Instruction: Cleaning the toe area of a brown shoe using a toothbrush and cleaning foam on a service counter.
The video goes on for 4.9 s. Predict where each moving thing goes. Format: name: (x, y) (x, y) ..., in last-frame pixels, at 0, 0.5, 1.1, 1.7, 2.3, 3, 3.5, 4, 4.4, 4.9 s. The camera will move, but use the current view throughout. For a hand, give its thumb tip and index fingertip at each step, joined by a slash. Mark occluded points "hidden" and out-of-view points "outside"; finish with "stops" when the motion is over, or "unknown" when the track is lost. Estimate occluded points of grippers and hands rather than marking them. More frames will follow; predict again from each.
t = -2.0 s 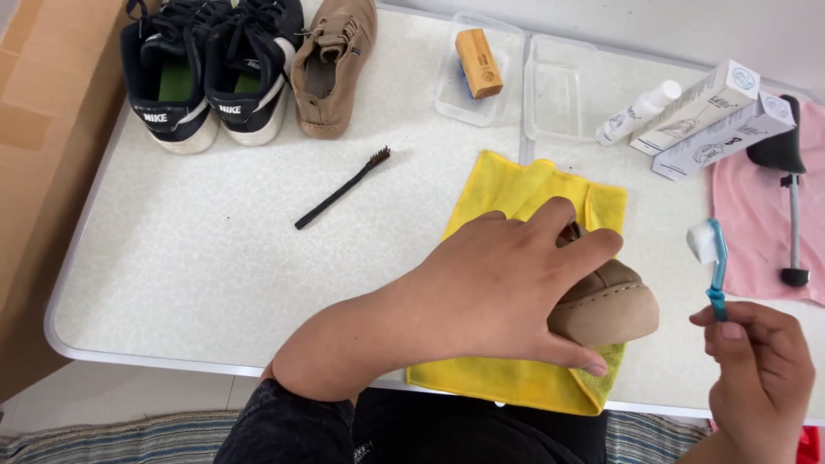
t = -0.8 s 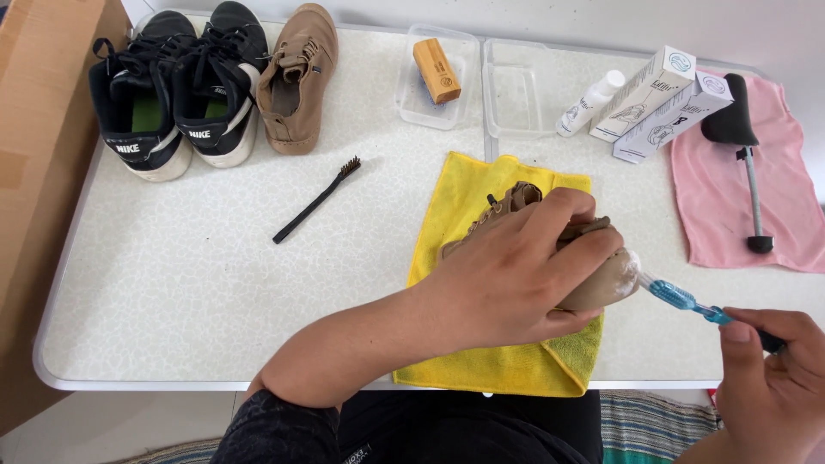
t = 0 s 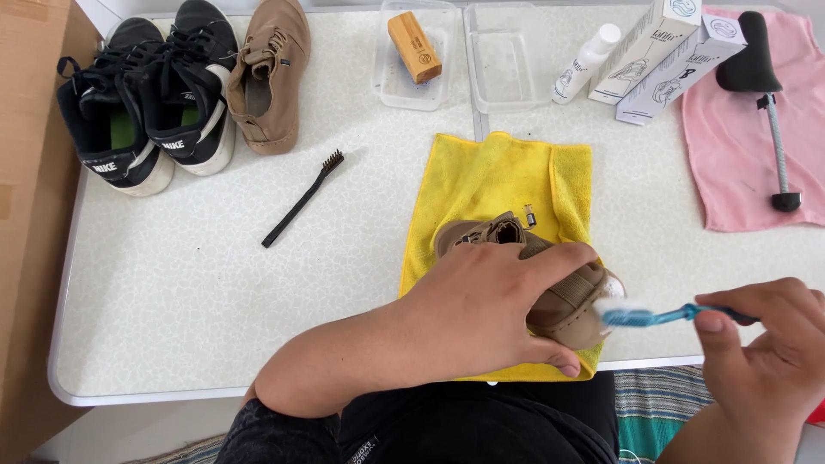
brown lace-up shoe: (541, 278) (544, 274) (549, 277) (548, 273) (548, 278) (544, 273) (545, 262) (544, 256) (542, 255) (538, 260)
blue toothbrush: (678, 314) (711, 316) (719, 321) (737, 314) (691, 279) (673, 327) (656, 337) (679, 325) (702, 309) (659, 330)
left hand: (586, 377)/(587, 257) (591, 381)/(606, 244) (566, 358)/(610, 241) (564, 350)/(610, 236) (552, 354)/(607, 240) (551, 348)/(603, 234) (552, 335)/(594, 215) (551, 327)/(587, 205) (554, 324)/(589, 205) (548, 329)/(589, 211)
right hand: (696, 307)/(699, 301) (729, 311)/(735, 301) (736, 317)/(736, 310) (759, 308)/(763, 301) (716, 270)/(702, 309) (701, 327)/(676, 333) (675, 344)/(664, 330) (693, 328)/(695, 312) (721, 316)/(717, 298) (676, 330)/(684, 313)

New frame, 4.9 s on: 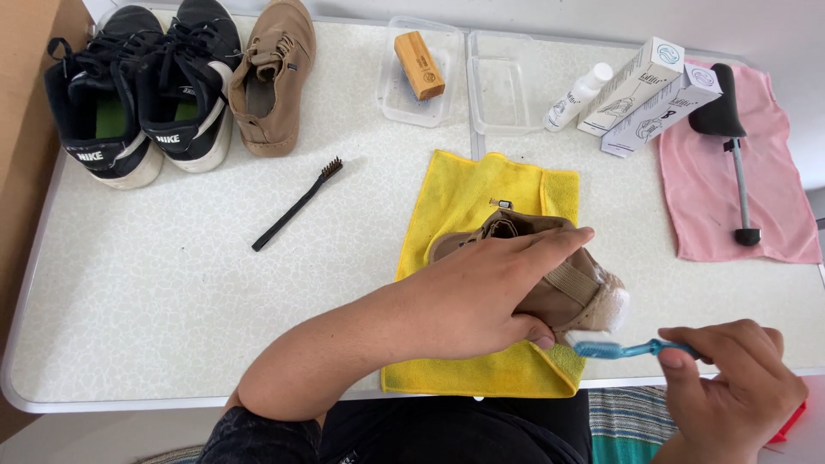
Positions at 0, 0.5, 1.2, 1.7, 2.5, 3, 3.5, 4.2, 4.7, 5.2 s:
brown lace-up shoe: (539, 275) (541, 274) (540, 273) (539, 270) (541, 269) (539, 266) (542, 269) (547, 264) (578, 269) (556, 270)
blue toothbrush: (642, 348) (646, 345) (666, 319) (681, 320) (654, 338) (650, 340) (649, 342) (661, 334) (664, 233) (626, 219)
left hand: (546, 342)/(589, 231) (547, 343)/(592, 232) (548, 340)/(593, 227) (552, 337)/(592, 227) (551, 338)/(594, 226) (549, 333)/(588, 220) (553, 340)/(592, 225) (556, 331)/(590, 214) (590, 341)/(627, 216) (562, 330)/(597, 222)
right hand: (660, 348)/(664, 333) (656, 344)/(663, 328) (686, 328)/(666, 328) (697, 333)/(700, 327) (659, 348)/(665, 326) (654, 350)/(660, 330) (658, 348)/(667, 329) (668, 341)/(673, 315) (625, 356)/(613, 351) (625, 325)/(626, 309)

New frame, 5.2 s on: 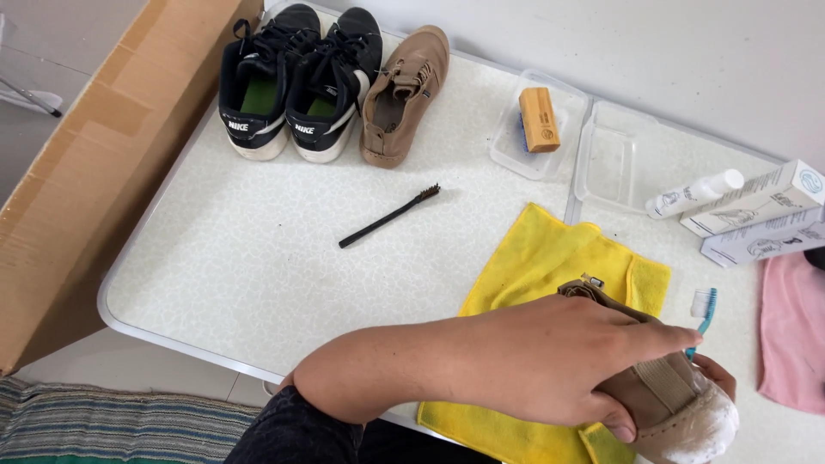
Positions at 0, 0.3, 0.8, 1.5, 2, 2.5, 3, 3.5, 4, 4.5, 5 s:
brown lace-up shoe: (638, 371) (619, 353) (580, 304) (613, 340) (645, 349) (595, 349) (601, 340) (603, 329) (649, 356) (639, 377) (641, 367)
blue toothbrush: (703, 327) (628, 212) (540, 165) (689, 236) (785, 436) (697, 435) (718, 435) (750, 411) (739, 404) (748, 408) (723, 457)
left hand: (631, 436)/(696, 337) (608, 413)/(674, 325) (611, 369)/(667, 310) (604, 399)/(654, 294) (637, 404)/(707, 313) (587, 410)/(661, 354) (592, 397)/(665, 341) (593, 385)/(665, 322) (630, 394)/(678, 329) (612, 402)/(629, 362) (613, 399)/(642, 350)
right hand: (674, 440)/(677, 421) (645, 248)/(643, 229) (575, 174)/(562, 168) (718, 280)/(704, 260) outside/(802, 450) (719, 448)/(714, 440) (740, 444)/(739, 435) (783, 426)/(747, 424) (765, 415)/(720, 426) (781, 420)/(754, 412) (777, 456)/(768, 438)

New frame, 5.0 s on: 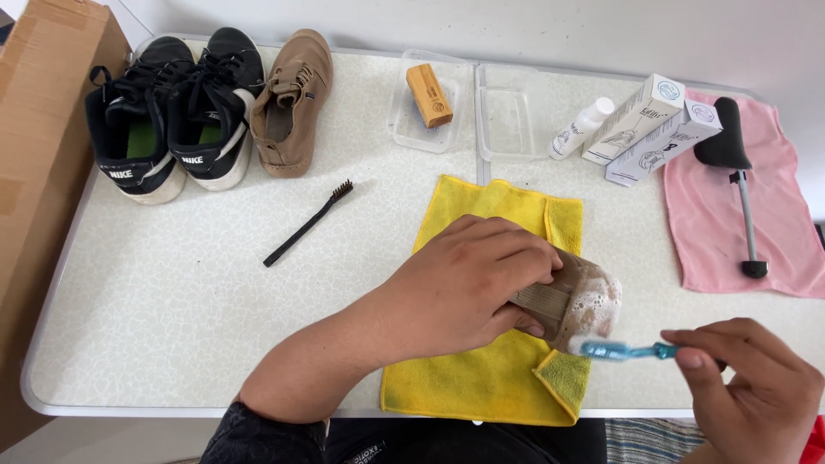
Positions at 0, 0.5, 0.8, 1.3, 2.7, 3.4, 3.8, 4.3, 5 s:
brown lace-up shoe: (552, 291) (558, 287) (559, 284) (561, 283) (565, 283) (569, 293) (569, 292) (567, 286) (552, 264)
blue toothbrush: (651, 351) (644, 352) (671, 323) (677, 323) (684, 324) (678, 339) (711, 306) (702, 319) (649, 320)
left hand: (537, 328)/(547, 275) (542, 320)/(551, 272) (545, 317)/(551, 265) (543, 314)/(550, 268) (546, 313)/(547, 268) (549, 318)/(554, 274) (544, 318)/(554, 276) (545, 307)/(547, 268) (512, 263)/(542, 238)
right hand: (689, 335)/(682, 322) (672, 342)/(669, 327) (692, 320)/(690, 312) (706, 322)/(698, 313) (722, 320)/(724, 303) (720, 330)/(723, 310) (740, 323)/(740, 308) (720, 328)/(713, 320) (659, 327)/(640, 326)

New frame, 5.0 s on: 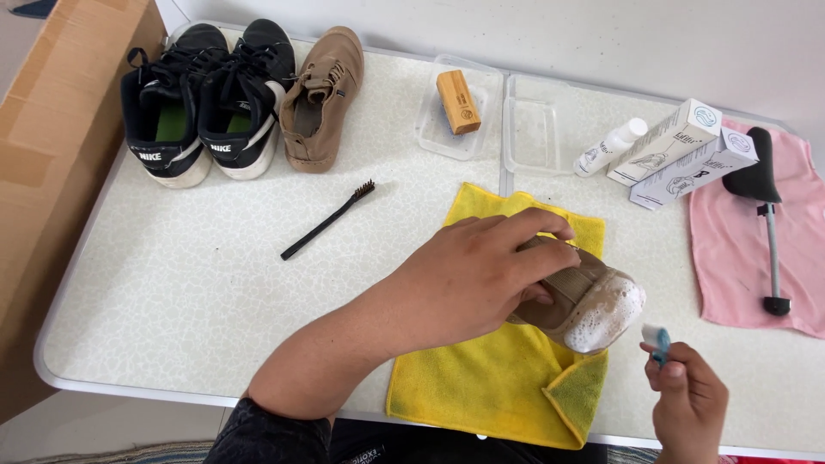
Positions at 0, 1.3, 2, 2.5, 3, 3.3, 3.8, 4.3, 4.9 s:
brown lace-up shoe: (570, 286) (561, 275) (529, 283) (522, 292) stops
blue toothbrush: (661, 351) (634, 320) (626, 318) (623, 320) (624, 325) (616, 320) (614, 322) (618, 321) (625, 324)
left hand: (532, 282)/(565, 261) (548, 291)/(596, 311) (489, 358)/(521, 364) (477, 262)/(505, 257) (477, 263)/(499, 255) (480, 265)/(499, 259) stops
right hand: (672, 359)/(651, 356) (634, 338)/(628, 331) (627, 335)/(623, 330) (625, 337)/(622, 331) (627, 339)/(621, 333) (620, 334)/(613, 332) (613, 334)/(608, 331) (618, 320)/(611, 321) (628, 336)/(621, 336)

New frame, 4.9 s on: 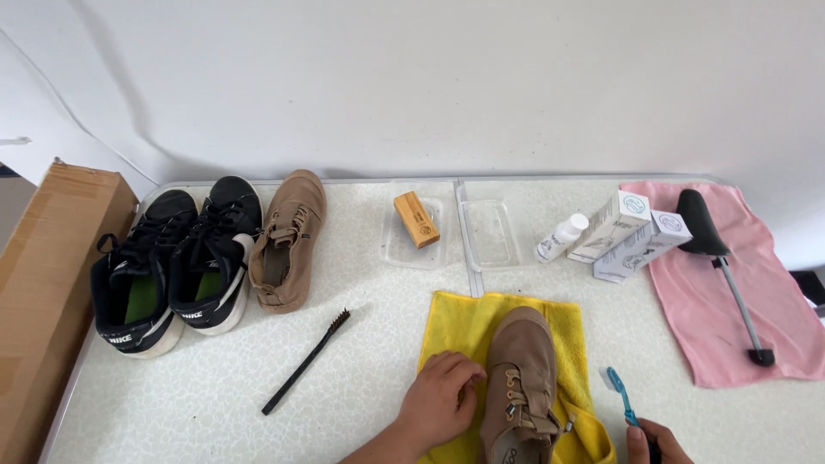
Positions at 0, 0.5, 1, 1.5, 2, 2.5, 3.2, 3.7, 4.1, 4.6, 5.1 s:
brown lace-up shoe: (521, 391) (521, 391) (519, 404) (553, 438) (571, 457) (561, 443) stops
blue toothbrush: (628, 409) (630, 402) (626, 410) (667, 449) outside outside outside outside outside outside outside
left hand: (467, 385)/(482, 379) (465, 371)/(480, 366) outside (582, 453)/(547, 458) outside/(587, 445) outside/(583, 431) outside/(577, 427) outside/(578, 424) outside/(573, 436) outside/(575, 437) (564, 463)/(572, 422)
right hand: (634, 423)/(628, 422) (639, 423)/(637, 421) (635, 433)/(626, 423) outside outside outside outside outside outside outside outside

